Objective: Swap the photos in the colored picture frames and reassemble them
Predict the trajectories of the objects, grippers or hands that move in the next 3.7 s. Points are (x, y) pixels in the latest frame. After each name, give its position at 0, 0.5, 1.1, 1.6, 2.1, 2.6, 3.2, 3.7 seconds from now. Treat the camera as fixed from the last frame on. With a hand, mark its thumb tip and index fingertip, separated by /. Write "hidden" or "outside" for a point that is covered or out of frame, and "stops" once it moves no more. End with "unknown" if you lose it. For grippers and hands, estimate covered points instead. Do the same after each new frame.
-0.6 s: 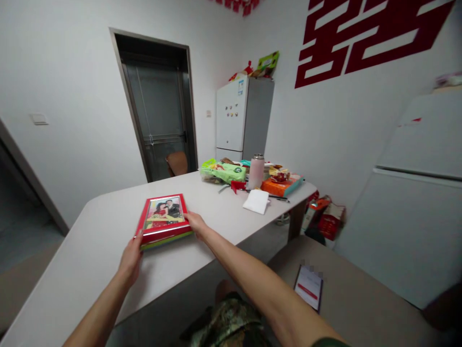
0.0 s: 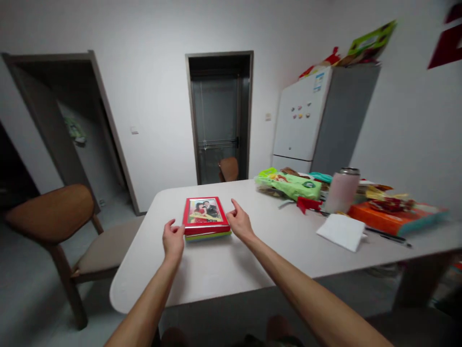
red picture frame (red-dress couple): (205, 214) (205, 214) (198, 214) (214, 248) (211, 291) (207, 298) stops
photo of couple with red dress: (205, 211) (202, 211) (198, 212) (218, 243) hidden hidden hidden hidden
left hand: (188, 223)/(178, 215) (201, 215)/(189, 190) (178, 220)/(191, 240) (208, 246)/(210, 239) (244, 322)/(251, 311) (242, 336)/(244, 313) (188, 301)/(185, 269) (186, 303)/(185, 268)
right hand: (225, 211)/(228, 199) (206, 215)/(210, 185) (195, 227)/(198, 224) (218, 237)/(218, 222) (238, 275)/(226, 260) (239, 274)/(230, 263) (211, 270)/(208, 266) (200, 261)/(201, 263)

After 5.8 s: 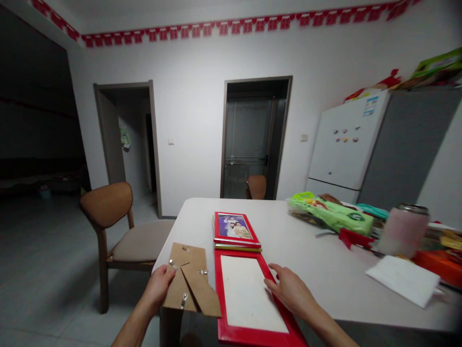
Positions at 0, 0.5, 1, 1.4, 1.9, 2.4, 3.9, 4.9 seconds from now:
red picture frame (red-dress couple): (249, 292) (259, 292) (259, 292) (259, 293) (260, 298) (255, 295) stops
brown cardboard frame backing: (190, 279) (184, 281) (184, 281) (184, 281) (184, 281) (184, 281) (184, 281) (198, 273)
photo of couple with red dress: (249, 292) (258, 289) (226, 263) (221, 286) (224, 288) (215, 252) (259, 290) (258, 294)
left hand: (178, 269)/(179, 274) (233, 297)/(225, 270) (225, 285)/(223, 261) (204, 305)/(199, 287) (211, 330)/(216, 290) (203, 275)/(208, 256) (246, 337)/(238, 290) (180, 296)/(193, 277)
right hand: (270, 278)/(268, 266) (276, 275)/(276, 256) (275, 273)/(270, 259) (279, 279)/(275, 272) (279, 280)/(277, 274) (251, 277)/(244, 268) (267, 267)/(258, 268) (207, 292)/(208, 269)

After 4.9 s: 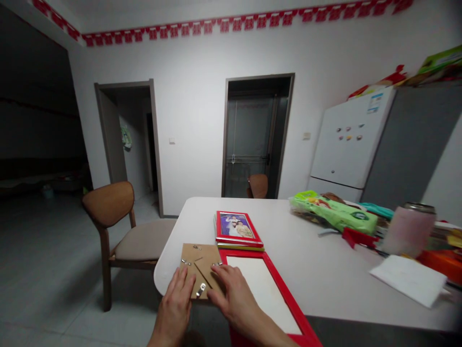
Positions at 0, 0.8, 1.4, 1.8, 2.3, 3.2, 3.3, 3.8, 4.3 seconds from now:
red picture frame (red-dress couple): (260, 294) (260, 294) (260, 294) (260, 294) (260, 294) (260, 294) (260, 294) (257, 293) (304, 271)
brown cardboard frame backing: (201, 272) (259, 287) (255, 290) (255, 290) (255, 290) (255, 290) (255, 290) (256, 291) (320, 272)
left hand: (183, 294)/(195, 275) outside/(252, 304) outside/(250, 304) (259, 346)/(248, 302) outside/(244, 299) outside/(242, 302) outside/(242, 302) (270, 336)/(267, 313) (292, 305)/(289, 271)
right hand: (209, 290)/(210, 267) (274, 290)/(266, 282) (273, 296)/(263, 286) (273, 346)/(258, 320) outside/(260, 327) (243, 264)/(240, 263) (242, 258)/(244, 262) (255, 254)/(253, 259) unknown

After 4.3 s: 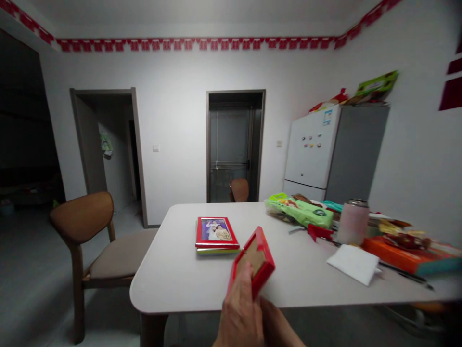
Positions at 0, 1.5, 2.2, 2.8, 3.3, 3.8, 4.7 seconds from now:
red picture frame (red-dress couple): (251, 265) (287, 268) stops
red picture frame (purple wedding photo): (216, 231) (214, 234) (227, 281) (225, 297) (222, 293) stops
brown cardboard frame backing: hidden hidden (224, 277) (223, 293) (217, 289) stops
left hand: (254, 300)/(252, 269) (213, 249)/(214, 251) (236, 319)/(244, 291) (247, 343)/(248, 317) outside/(217, 303) outside/(216, 304) outside/(215, 300)

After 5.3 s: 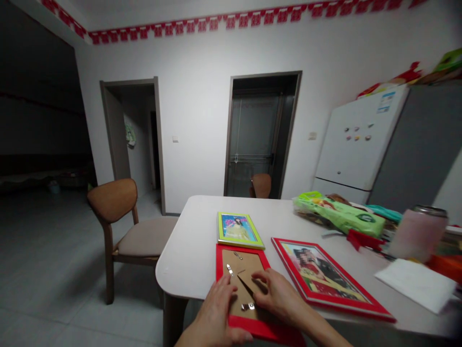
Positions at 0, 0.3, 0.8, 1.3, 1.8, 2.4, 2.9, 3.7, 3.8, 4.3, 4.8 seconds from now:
red picture frame (purple wedding photo): (249, 289) (249, 289) (249, 289) (253, 289) (260, 290) stops
brown cardboard frame backing: (247, 283) (244, 277) (191, 274) (198, 278) (189, 276) stops
purple wedding photo with cream printed back: hidden hidden (249, 286) (253, 287) (253, 274) (219, 281) (222, 283) (244, 274) (262, 284) (259, 286) (257, 289)
left hand: (248, 343)/(237, 291) (235, 296)/(227, 266) (178, 270)/(180, 259) (188, 277)/(188, 258) (279, 321)/(280, 284) (200, 294)/(198, 275) (208, 304)/(209, 285) (229, 269)/(226, 257) (233, 278)/(226, 260) (244, 324)/(241, 288) (202, 320)/(205, 279)
right hand: (258, 291)/(250, 278) (256, 285)/(248, 269) (265, 276)/(265, 267) (276, 279)/(274, 261) (274, 269)/(274, 253) (280, 279)/(278, 270) (265, 277)/(261, 265) (262, 265)/(252, 257) (272, 268)/(259, 259) (269, 263)/(260, 259) (261, 267)/(262, 264)

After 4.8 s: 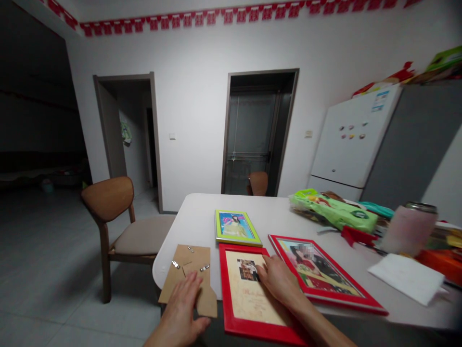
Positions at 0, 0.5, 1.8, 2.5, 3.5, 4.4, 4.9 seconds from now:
red picture frame (purple wedding photo): (255, 289) (255, 289) (255, 289) (255, 289) (248, 290) (317, 254) (323, 265)
brown cardboard frame backing: (189, 276) (196, 266) (250, 282) (250, 282) (247, 290) hidden hidden
purple wedding photo with cream printed back: (253, 286) (253, 286) hidden hidden hidden (310, 250) (318, 263)
left hand: (200, 319)/(203, 278) (181, 291)/(188, 270) (258, 341)/(242, 290) (254, 343)/(241, 291) outside/(244, 301) (295, 264)/(281, 242) (302, 292)/(290, 267)
right hand: (259, 265)/(260, 261) (204, 292)/(203, 267) (270, 281)/(264, 279) (253, 289)/(242, 281) (243, 251)/(244, 256) (328, 256)/(319, 244) (334, 254)/(328, 246)

